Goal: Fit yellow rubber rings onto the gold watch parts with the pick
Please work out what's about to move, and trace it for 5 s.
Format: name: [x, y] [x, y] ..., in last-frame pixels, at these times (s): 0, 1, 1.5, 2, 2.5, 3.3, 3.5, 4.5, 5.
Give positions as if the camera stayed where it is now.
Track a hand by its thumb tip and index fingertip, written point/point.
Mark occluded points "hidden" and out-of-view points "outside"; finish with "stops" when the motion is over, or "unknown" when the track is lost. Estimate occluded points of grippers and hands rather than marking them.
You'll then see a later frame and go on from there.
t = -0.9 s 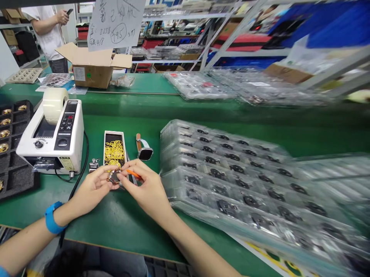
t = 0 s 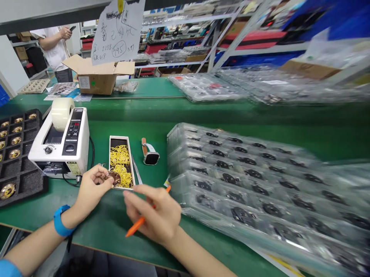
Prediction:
orange pick: [145, 218] [132, 205] [131, 204] [131, 203] [130, 203] [138, 214] [140, 210] [146, 188] [151, 188]
gold watch case: [112, 178] [120, 187] [119, 187] [120, 186] [122, 184] [115, 187] [115, 187] [120, 183] [127, 173]
left hand: [114, 179]/[109, 180] [119, 188]/[125, 182] [121, 189]/[126, 182] [120, 189]/[126, 182] [119, 186]/[118, 187] [118, 192]/[117, 188] [117, 191]/[116, 188] [119, 182]/[117, 189] [109, 194]/[109, 181]
right hand: [129, 195]/[123, 193] [124, 187]/[121, 185] [124, 186]/[120, 186] [124, 187]/[119, 186] [123, 185]/[119, 185] [123, 191]/[121, 198] [123, 192]/[123, 201] [124, 179]/[132, 199] [122, 185]/[127, 191]

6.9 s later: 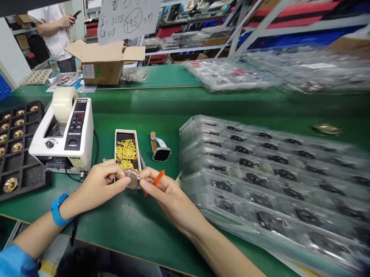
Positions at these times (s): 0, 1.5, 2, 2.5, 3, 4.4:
orange pick: [157, 181] [130, 109] [228, 183] [190, 205] [172, 213] [187, 211]
gold watch case: [131, 178] [131, 120] stops
gold watch case: [17, 147] [18, 153] outside [123, 166] [127, 169] [122, 181]
left hand: [128, 178]/[125, 188] [15, 151]/[15, 151] outside [126, 163]/[127, 156] [126, 169]/[131, 158] [135, 184]/[131, 178]
right hand: [139, 180]/[139, 187] [127, 113]/[126, 117] [219, 151]/[172, 168] [161, 187]/[150, 188] [146, 195]/[132, 192] [183, 200]/[155, 190]

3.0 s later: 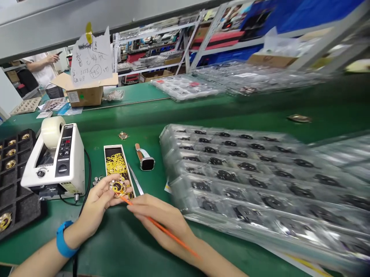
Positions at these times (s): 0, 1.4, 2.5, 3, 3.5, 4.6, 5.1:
orange pick: [161, 227] [172, 222] [166, 205] [202, 243] [268, 229] [146, 190] [139, 193]
gold watch case: [118, 187] [115, 200] [109, 185] [107, 186] [113, 192] [119, 195] [117, 194]
dark round watch dial: hidden hidden hidden hidden [238, 217] [121, 194] [119, 194]
left hand: [116, 187]/[120, 176] [127, 201]/[123, 195] [113, 191]/[114, 175] [111, 188]/[108, 174] [120, 198]/[118, 180] [124, 201]/[126, 182] [125, 200]/[123, 186]
right hand: [137, 211]/[124, 211] [166, 212]/[143, 206] [135, 194]/[140, 203] [170, 212]/[164, 215] [259, 219]/[244, 217] [127, 192]/[128, 198] [126, 191]/[126, 198]

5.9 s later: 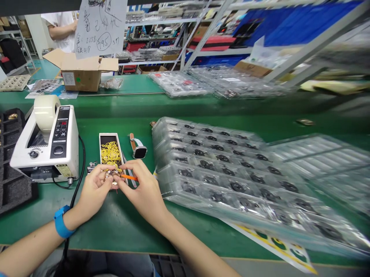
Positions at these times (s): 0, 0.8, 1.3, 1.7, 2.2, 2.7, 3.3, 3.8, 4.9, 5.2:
orange pick: [129, 178] [129, 197] [128, 196] [128, 197] [126, 194] [134, 189] [135, 197] [137, 185] [139, 180] [135, 180]
gold watch case: [111, 176] [109, 174] [112, 179] [112, 178] [112, 177] [112, 186] [108, 179] [114, 181] [114, 179] [115, 184]
left hand: [119, 176]/[115, 170] [117, 177]/[110, 175] [118, 183]/[117, 175] [115, 182]/[119, 174] [116, 182]/[119, 175] [115, 182]/[112, 180] [119, 182]/[113, 183] [109, 179]/[117, 175] [78, 177]/[78, 190] [111, 183]/[109, 195]
right hand: [118, 174]/[119, 172] [118, 178]/[114, 177] [120, 180]/[115, 178] [120, 181]/[114, 179] [119, 178]/[114, 179] [121, 179]/[116, 183] [119, 184]/[120, 194] [117, 176]/[121, 194] [123, 180]/[122, 186] [122, 183]/[124, 190]

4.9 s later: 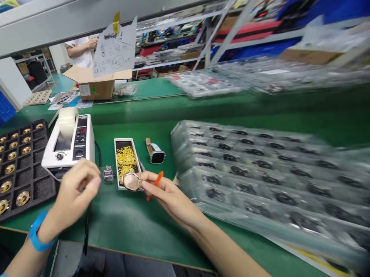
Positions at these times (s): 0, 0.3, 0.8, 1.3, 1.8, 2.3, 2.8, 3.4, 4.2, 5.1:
orange pick: [157, 182] [152, 182] [151, 183] [151, 182] [146, 190] [135, 127] [183, 136] [168, 179] [159, 210] [187, 194]
gold watch case: [132, 182] [132, 186] [132, 188] [131, 185] [132, 203] [129, 165] [126, 131] stops
gold watch case: [23, 199] [23, 199] [23, 199] [23, 199] [23, 199] [23, 200] [25, 192] [120, 176] [122, 178] [123, 182]
left hand: [98, 175]/[99, 186] [129, 184]/[127, 195] [126, 184]/[124, 195] [124, 183]/[117, 192] [145, 225]/[144, 193] [28, 198]/[26, 197] [23, 188]/[22, 189] [124, 173]/[121, 161] [123, 172]/[125, 167] [133, 184]/[128, 176]
right hand: [140, 181]/[140, 188] [139, 183]/[141, 192] [139, 184]/[141, 194] [138, 183]/[141, 192] [135, 198]/[130, 204] [127, 131]/[129, 135] [162, 136]/[156, 149] [155, 175]/[149, 178] [143, 200]/[131, 199] [166, 184]/[153, 179]

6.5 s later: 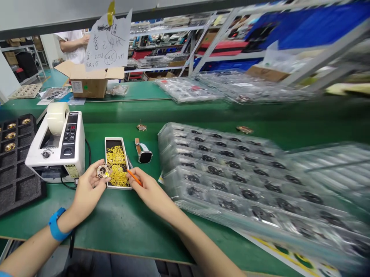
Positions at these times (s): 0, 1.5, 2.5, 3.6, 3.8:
orange pick: [135, 178] [140, 173] [131, 178] [128, 205] [130, 199]
gold watch case: [103, 172] [115, 180] [115, 178] [111, 181] [115, 183]
left hand: [109, 178]/[104, 161] [120, 189]/[121, 170] [125, 182]/[120, 173] [118, 180]/[108, 182] [123, 183]/[112, 182]
right hand: [126, 178]/[129, 184] [121, 176]/[123, 183] [122, 176]/[122, 183] [120, 186]/[114, 184] [120, 181]/[116, 180]

